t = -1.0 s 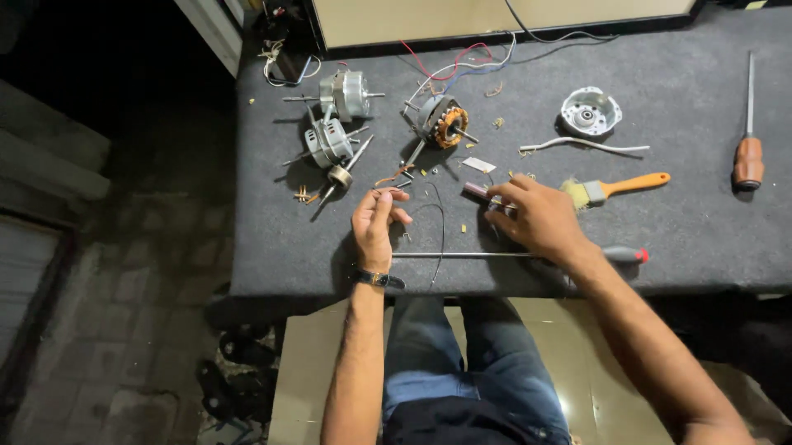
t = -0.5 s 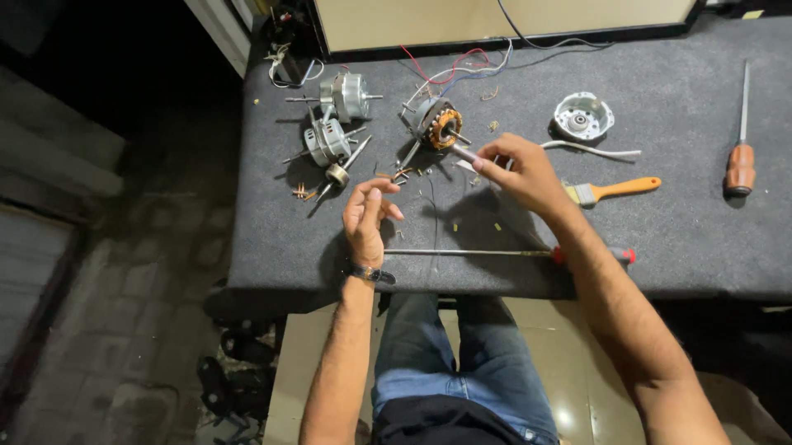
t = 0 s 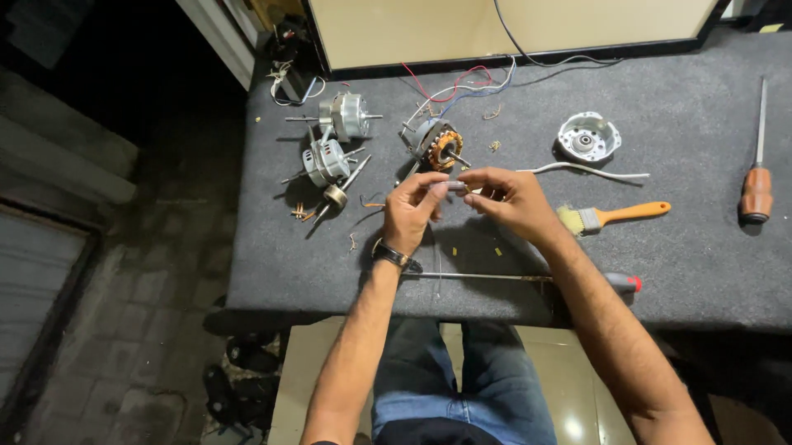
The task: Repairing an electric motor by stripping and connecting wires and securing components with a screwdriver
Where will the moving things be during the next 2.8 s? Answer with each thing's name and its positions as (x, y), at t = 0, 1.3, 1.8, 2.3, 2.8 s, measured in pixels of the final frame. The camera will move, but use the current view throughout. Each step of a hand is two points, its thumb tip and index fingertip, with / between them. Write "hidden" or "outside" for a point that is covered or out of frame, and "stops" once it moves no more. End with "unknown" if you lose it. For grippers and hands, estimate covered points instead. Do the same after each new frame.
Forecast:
pink cylindrical battery with wire leads: (455, 187) (444, 188) (441, 188) (445, 192) (436, 207)
left hand: (445, 187)/(446, 175) (439, 187)/(437, 172) (435, 190)/(431, 164) (436, 191)/(433, 170) (297, 74)/(278, 59)
right hand: (465, 199)/(459, 180) (458, 196)/(453, 204) (459, 199)/(459, 200) (456, 209)/(459, 199) (448, 218)/(460, 216)

